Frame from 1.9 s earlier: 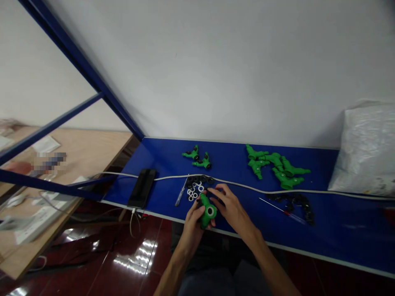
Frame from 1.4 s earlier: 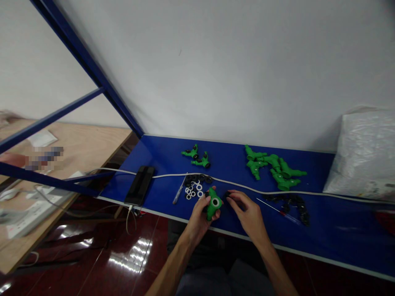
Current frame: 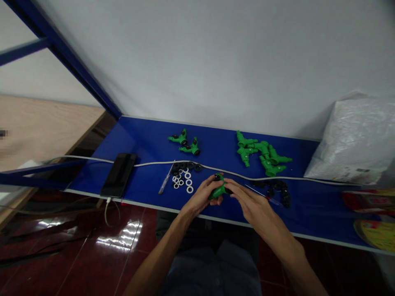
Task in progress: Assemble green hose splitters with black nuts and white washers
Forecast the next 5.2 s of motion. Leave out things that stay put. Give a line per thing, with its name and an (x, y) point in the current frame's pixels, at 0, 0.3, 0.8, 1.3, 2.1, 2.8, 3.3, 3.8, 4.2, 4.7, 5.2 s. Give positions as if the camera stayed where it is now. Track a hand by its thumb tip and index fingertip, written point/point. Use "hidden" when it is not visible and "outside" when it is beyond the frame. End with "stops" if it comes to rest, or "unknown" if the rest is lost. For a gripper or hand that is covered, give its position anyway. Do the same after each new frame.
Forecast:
left hand: (224, 181)/(225, 177) (225, 181)/(225, 179) (223, 180)/(225, 180) (224, 181)/(225, 181) (223, 181)/(225, 179) (224, 182)/(226, 178) (223, 180)/(226, 177) (220, 174)/(226, 176) stops
right hand: (236, 197)/(222, 183) (225, 190)/(230, 193) (230, 195)/(224, 182) (245, 200)/(221, 183) (232, 198)/(232, 184) (225, 196)/(227, 192) (224, 194)/(226, 186) (225, 193)/(230, 193) (226, 197)/(228, 191) stops

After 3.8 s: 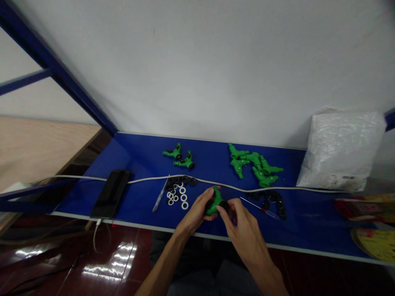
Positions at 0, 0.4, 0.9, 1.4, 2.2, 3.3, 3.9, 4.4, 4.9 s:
green hose splitter: (215, 201) (214, 203) (215, 203) (215, 203) (215, 202) (211, 204) (211, 204) (210, 209) (210, 211)
left hand: (213, 188)/(221, 190) (214, 189)/(222, 190) (214, 189)/(223, 191) (215, 189)/(223, 191) (213, 188)/(222, 191) (213, 189)/(222, 191) (215, 191)/(224, 193) (218, 196)/(224, 196) (219, 200)/(223, 198)
right hand: (219, 208)/(225, 208) (221, 213)/(222, 206) (220, 214)/(219, 203) (220, 214)/(220, 204) (218, 214)/(222, 202) (219, 215)/(216, 200) (221, 215)/(213, 201) (222, 216)/(213, 206) (219, 217)/(215, 207)

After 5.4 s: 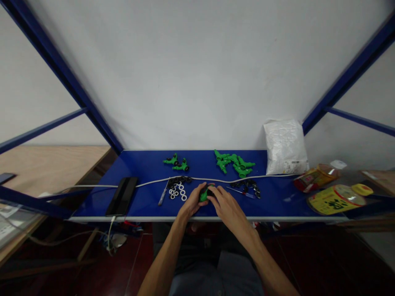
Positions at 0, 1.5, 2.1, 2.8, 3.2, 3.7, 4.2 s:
green hose splitter: (204, 194) (209, 189) (209, 190) (164, 194) (166, 195) (199, 186) (207, 189)
black nut: (210, 192) (216, 192) (216, 193) (170, 193) (172, 193) (205, 187) (213, 189)
left hand: (207, 183)/(213, 187) (207, 182)/(206, 178) (208, 182)/(208, 179) (158, 184)/(160, 182) (161, 186)/(163, 183) (193, 176)/(198, 176) (204, 178)/(210, 180)
right hand: (210, 196)/(207, 190) (214, 191)/(216, 196) (214, 195)/(214, 192) (177, 199)/(173, 193) (181, 195)/(175, 194) (215, 188)/(212, 186) (216, 195)/(211, 184)

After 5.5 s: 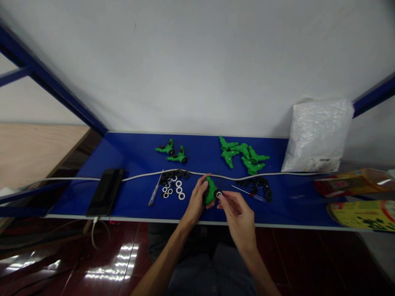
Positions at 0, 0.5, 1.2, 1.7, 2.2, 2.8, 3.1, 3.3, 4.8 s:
black nut: (218, 194) (217, 193) (217, 191) (218, 194) (218, 194) (218, 195) (213, 195) (212, 191) (207, 191)
white washer: (219, 195) (219, 197) (218, 193) (220, 193) (219, 194) (220, 195) (214, 195) (213, 191) (209, 190)
right hand: (222, 197)/(221, 195) (224, 198)/(221, 198) (223, 197)/(217, 194) (220, 191)/(222, 189) (220, 192)/(218, 193) (220, 193)/(221, 196) (218, 193)/(217, 195) (217, 199)/(213, 193) (216, 199)/(205, 192)

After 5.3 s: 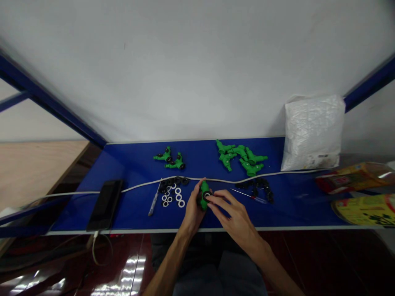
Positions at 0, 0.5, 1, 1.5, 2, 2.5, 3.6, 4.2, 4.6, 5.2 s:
green hose splitter: (204, 195) (199, 187) (198, 186) (197, 186) (211, 185) (212, 186) (209, 183) (204, 188) stops
left hand: (200, 185)/(204, 180) (198, 181)/(195, 177) (199, 181)/(194, 178) (200, 181)/(192, 178) (205, 185)/(201, 189) (205, 186)/(206, 183) (204, 185)/(208, 178) (203, 184)/(212, 186) (203, 185)/(210, 186) (199, 181)/(209, 184)
right hand: (212, 204)/(206, 198) (204, 193)/(203, 188) (202, 193)/(202, 191) (205, 190)/(203, 186) (211, 191)/(209, 182) (211, 190)/(211, 186) (214, 193)/(208, 187) (206, 198)/(208, 197) (206, 199)/(209, 200) (202, 202)/(201, 191)

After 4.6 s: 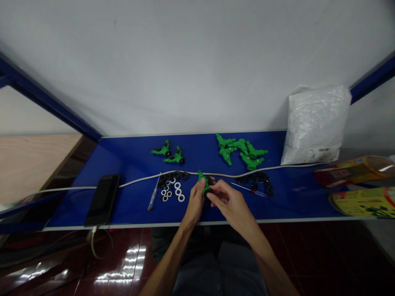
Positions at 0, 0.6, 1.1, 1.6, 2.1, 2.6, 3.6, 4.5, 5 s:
green hose splitter: (204, 183) (202, 183) (202, 181) (210, 182) (210, 179) (211, 180) (215, 184) (217, 175) (184, 158)
black nut: (208, 192) (202, 190) (209, 188) (218, 186) (214, 188) (216, 190) (224, 188) (227, 181) (192, 157)
left hand: (203, 180)/(210, 180) (199, 176)/(209, 179) (203, 179)/(207, 174) (209, 184)/(206, 179) (208, 184)/(205, 176) (211, 186)/(206, 171) (202, 181)/(206, 176) (208, 205)/(204, 191) (209, 208)/(214, 202)
right hand: (207, 194)/(209, 194) (203, 197)/(202, 186) (212, 189)/(208, 180) (218, 185)/(214, 178) (214, 188)/(215, 182) (215, 189)/(217, 189) (218, 194)/(220, 184) (218, 182)/(222, 175) (189, 159)/(192, 156)

